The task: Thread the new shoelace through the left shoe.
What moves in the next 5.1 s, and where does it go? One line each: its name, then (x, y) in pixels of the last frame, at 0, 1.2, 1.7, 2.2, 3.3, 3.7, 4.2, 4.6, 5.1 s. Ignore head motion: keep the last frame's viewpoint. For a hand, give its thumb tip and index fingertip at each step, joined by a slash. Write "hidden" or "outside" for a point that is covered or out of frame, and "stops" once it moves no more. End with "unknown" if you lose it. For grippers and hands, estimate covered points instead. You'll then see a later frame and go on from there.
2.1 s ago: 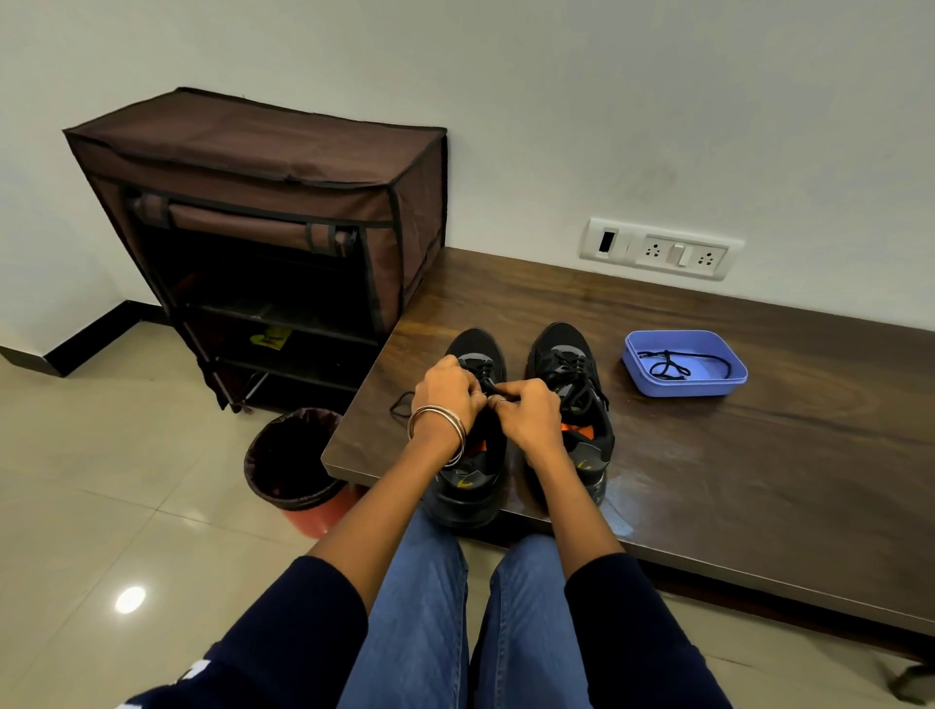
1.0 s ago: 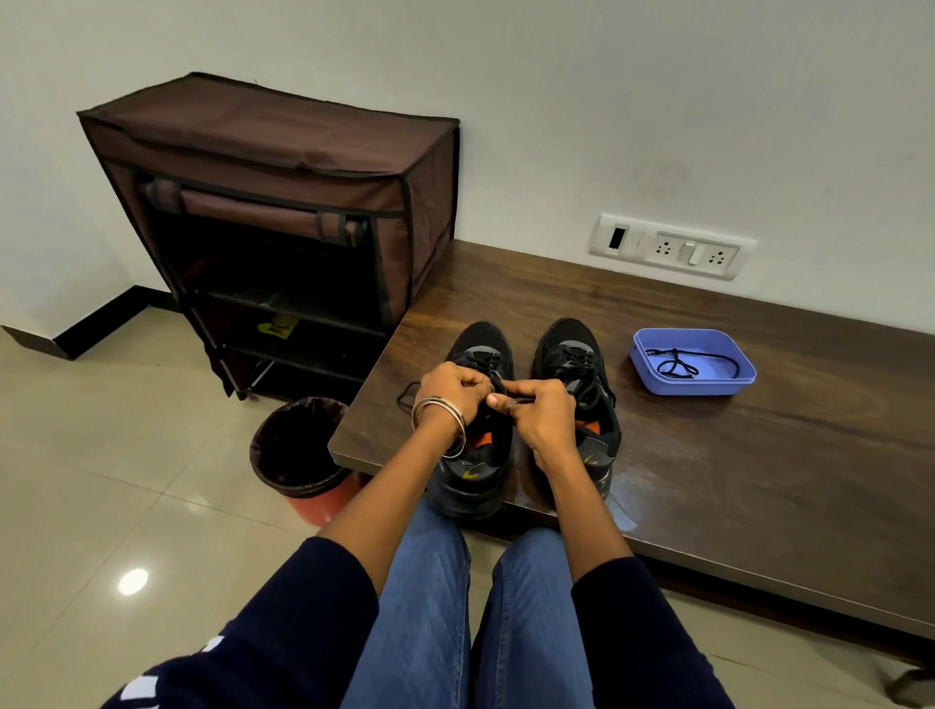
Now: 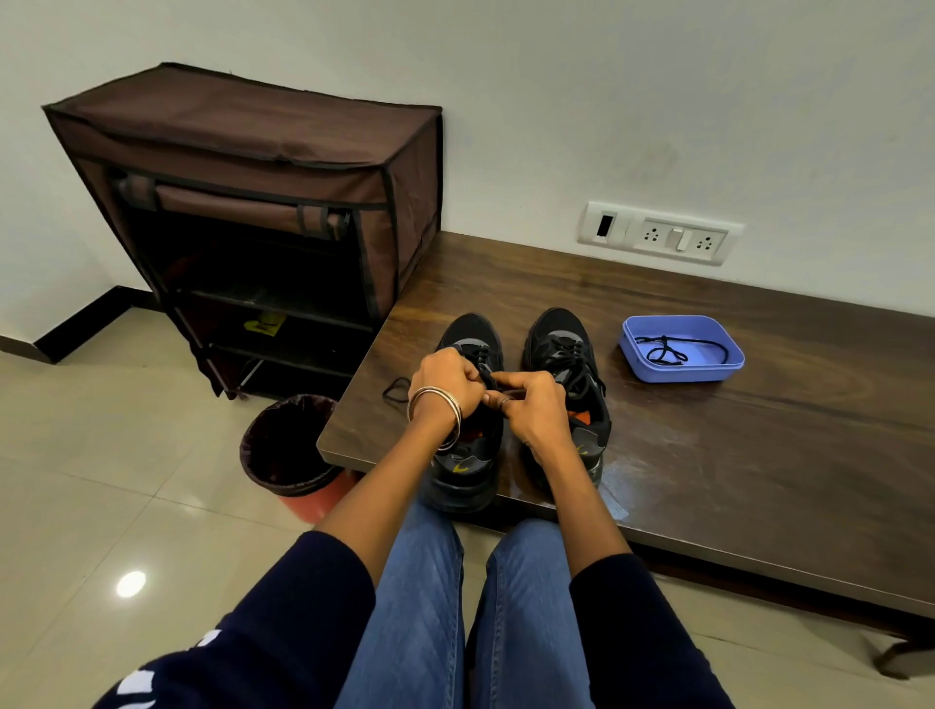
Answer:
left hand: (474, 382)/(478, 388) (470, 375)/(467, 374) (480, 373)/(469, 375) (479, 373)/(473, 377) (503, 390)/(487, 358) (497, 394)/(487, 367) (492, 395)/(474, 357) (491, 398)/(446, 334) (478, 401)/(453, 353)
right hand: (486, 399)/(494, 376) (477, 397)/(487, 380) (477, 395)/(488, 375) (490, 365)/(485, 369) (508, 365)/(496, 363) (550, 294)/(542, 294) (528, 303)/(512, 310) (483, 336)/(510, 341) (504, 361)/(513, 381)

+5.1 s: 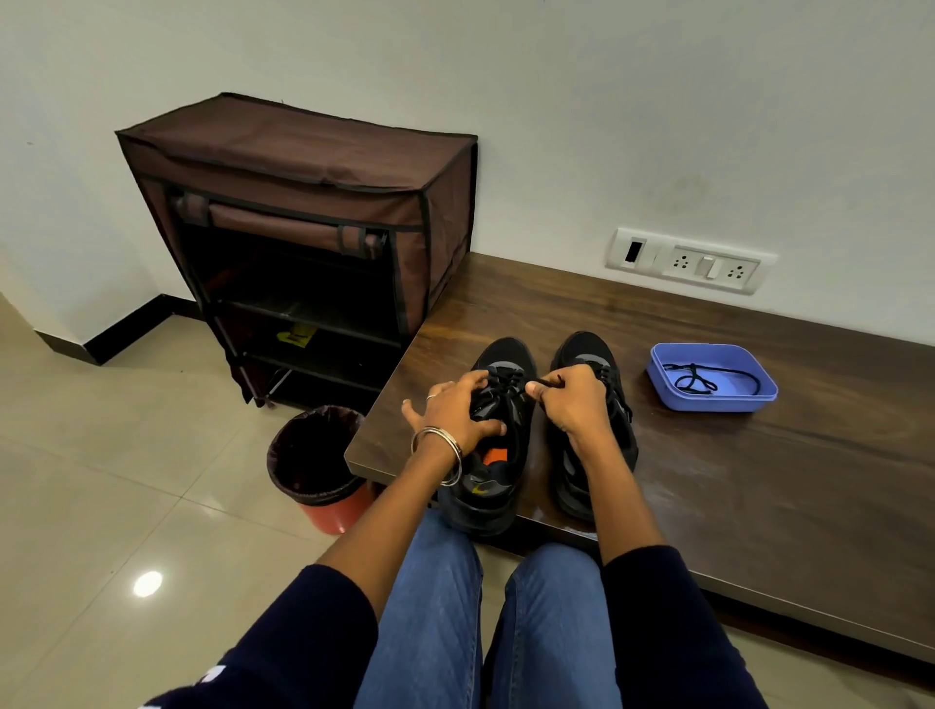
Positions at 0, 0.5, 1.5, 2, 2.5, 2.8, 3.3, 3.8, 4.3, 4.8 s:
black shoelace: (510, 384) (500, 390) (495, 387) (497, 389) (491, 395) stops
left hand: (504, 422)/(481, 372) (485, 402)/(474, 385) (486, 394)/(483, 387) (486, 396)/(485, 394) (479, 396)/(478, 393) (478, 396)/(478, 394) (477, 395)/(478, 394) (477, 395)/(477, 394) (477, 399)/(476, 398) (480, 404)/(477, 397)
right hand: (532, 383)/(541, 403) (495, 417)/(507, 391) (508, 391)/(515, 368) (521, 381)/(512, 377) (503, 411)/(500, 402) (495, 409)/(507, 398) (489, 403)/(505, 398) (493, 409)/(503, 399) stops

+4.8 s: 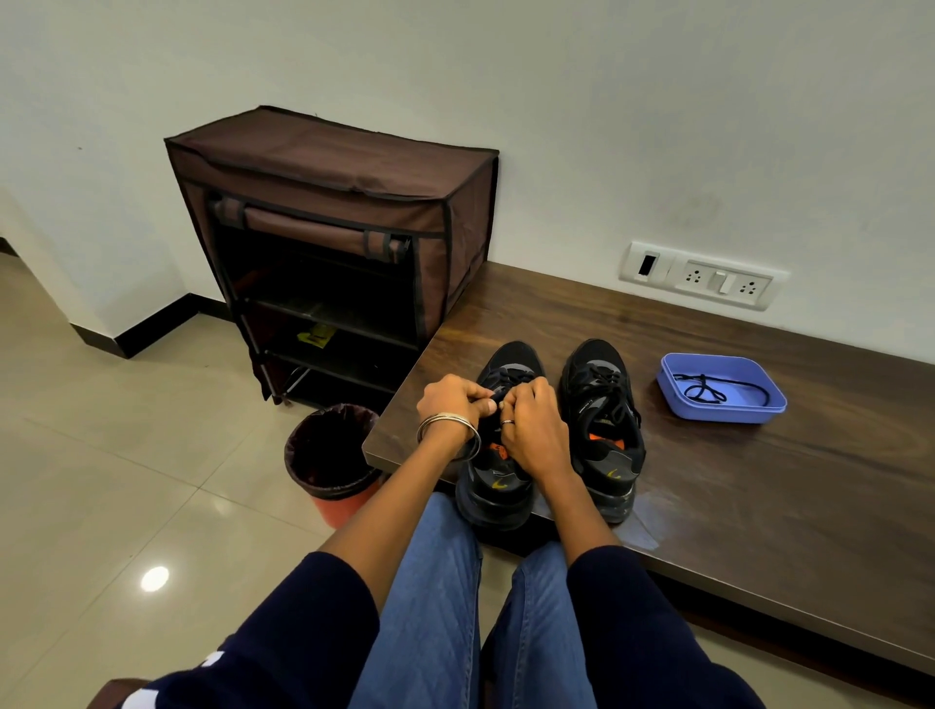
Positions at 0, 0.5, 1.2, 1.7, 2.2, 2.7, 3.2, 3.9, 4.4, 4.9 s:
black shoelace: (501, 392) (501, 393) (485, 386) (502, 397) (478, 385) (493, 403) (481, 405) (491, 366) (513, 379) (517, 394)
left hand: (494, 401)/(491, 395) (492, 394)/(493, 396) (440, 356)/(450, 351) (493, 410)/(494, 402) (414, 331)/(420, 333) (466, 435)/(464, 435) (460, 384)/(452, 406) (428, 274)/(449, 300) (502, 361)/(504, 343) (509, 397)/(507, 404)
right hand: (508, 402)/(514, 405) (506, 404)/(509, 405) (510, 421)/(563, 373) (516, 419)/(565, 378) (513, 412)/(560, 382) (520, 411)/(544, 396) (515, 416)/(539, 397) (554, 359)/(535, 367) (538, 356)/(533, 360) (518, 420)/(526, 414)

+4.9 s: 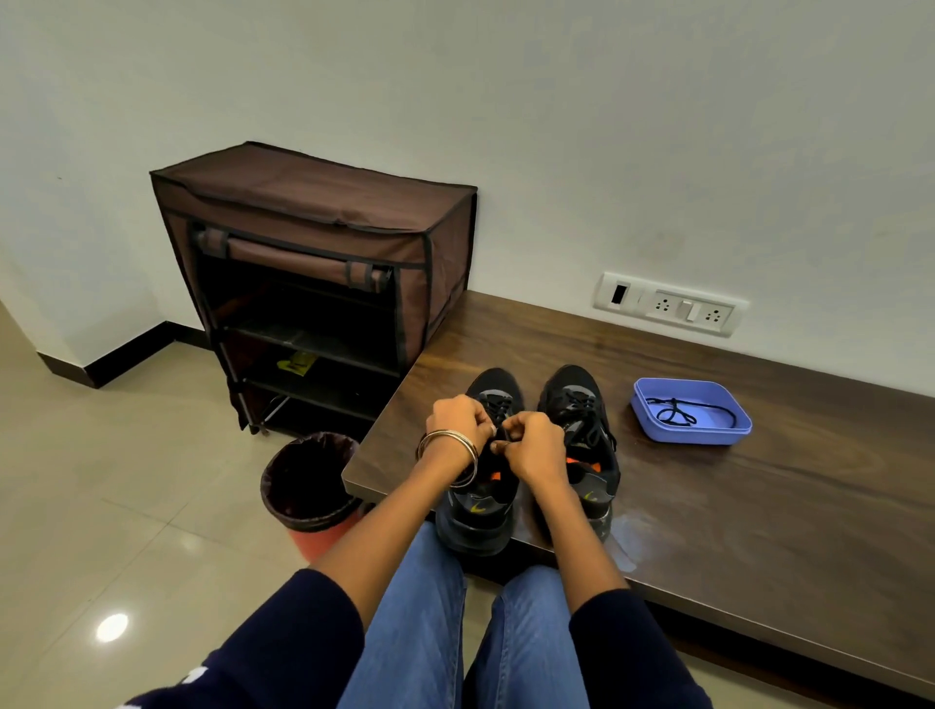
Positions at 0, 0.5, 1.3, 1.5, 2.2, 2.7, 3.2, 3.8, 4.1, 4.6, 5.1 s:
black shoelace: (497, 420) (503, 423) (503, 421) (506, 417) (504, 412) (502, 409) (501, 412) (508, 407) (495, 381) (483, 395) (490, 397)
left hand: (488, 423)/(487, 429) (492, 427)/(497, 438) (503, 456)/(487, 428) (498, 456)/(487, 421) (486, 452)/(485, 428) (476, 449)/(469, 413) (485, 438)/(468, 425) (503, 404)/(477, 415) (513, 405)/(505, 420) (478, 379)/(490, 401) (481, 401)/(494, 398)
right hand: (498, 445)/(506, 439) (510, 440)/(510, 440) (520, 431)/(517, 438) (547, 407)/(536, 412) (533, 413)/(527, 414) (515, 413)/(532, 413) (532, 419)/(528, 419) (519, 339)/(533, 369) (471, 296)/(462, 318) (484, 403)/(476, 382) (513, 363)/(510, 360)

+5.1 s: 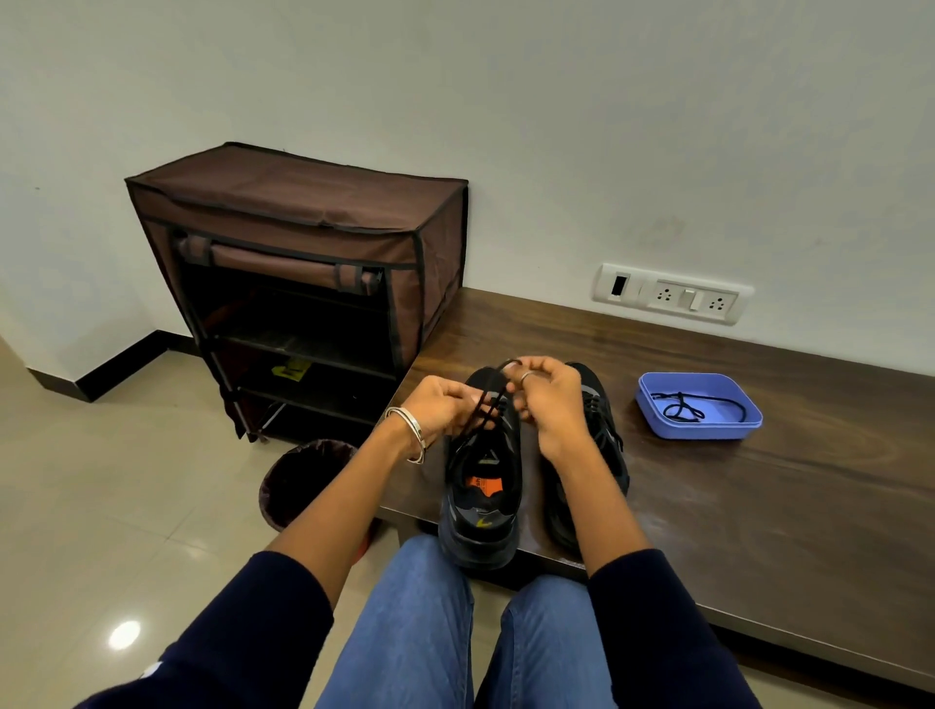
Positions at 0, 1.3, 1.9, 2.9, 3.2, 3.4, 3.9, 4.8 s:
black shoelace: (488, 405) (493, 418) (495, 416) (495, 423) (494, 431) (491, 434) (493, 424) (495, 404)
left hand: (479, 408)/(493, 405) (489, 413)/(481, 418) (488, 411)/(483, 434) (490, 409)/(486, 424) (470, 422)/(467, 428) (458, 434)/(446, 437) (470, 402)/(483, 407) (476, 398)/(482, 382)
right hand: (511, 368)/(507, 365) (506, 432)/(502, 432) (505, 390)/(509, 419) (501, 438)/(504, 436) (548, 444)/(536, 450) (540, 450)/(547, 464) (530, 398)/(510, 403) (510, 406)/(504, 392)

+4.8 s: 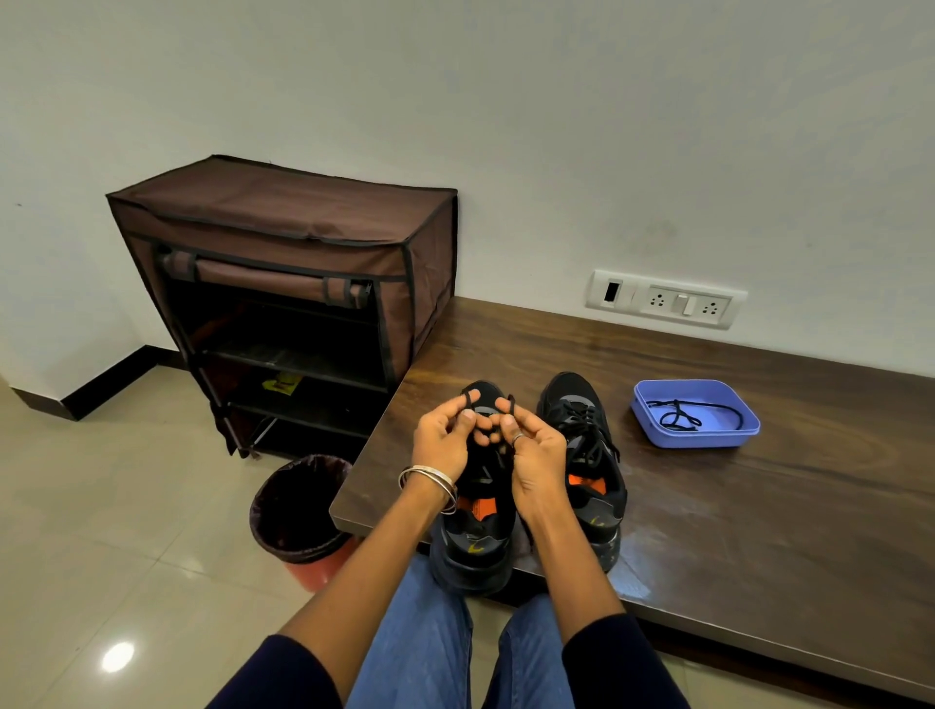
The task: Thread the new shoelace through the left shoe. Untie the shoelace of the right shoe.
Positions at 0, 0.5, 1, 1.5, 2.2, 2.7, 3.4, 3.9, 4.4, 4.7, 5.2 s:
black sneaker with orange insole: (475, 488) (475, 488) (475, 488) (475, 488) (475, 488) (475, 488) (475, 488) (472, 485) (460, 453) stops
black sneaker with orange insole: (583, 471) (583, 471) (583, 471) (583, 471) (583, 471) (583, 471) (583, 471) (583, 471) (583, 471) (576, 471) (562, 512)
black shoelace: (488, 418) (490, 425) (481, 423) (496, 428) (484, 431) (486, 429) (474, 459) (470, 433) stops
left hand: (469, 413)/(474, 396) (484, 426)/(489, 419) (488, 431)/(490, 407) (484, 434)/(488, 416) (477, 424)/(474, 439) (478, 419)/(479, 432) (430, 438)/(446, 450) (466, 479)/(420, 437) (454, 437)/(414, 420) (455, 416)/(459, 409) (567, 501)/(551, 467)
right hand: (504, 420)/(497, 406) (502, 420)/(499, 416) (486, 432)/(485, 416) (497, 412)/(505, 408) (484, 431)/(491, 437) (494, 426)/(487, 421) (534, 461)/(522, 463) (477, 497)/(494, 480) (480, 444)/(494, 453) (583, 445)/(603, 415) (589, 531)/(593, 510)

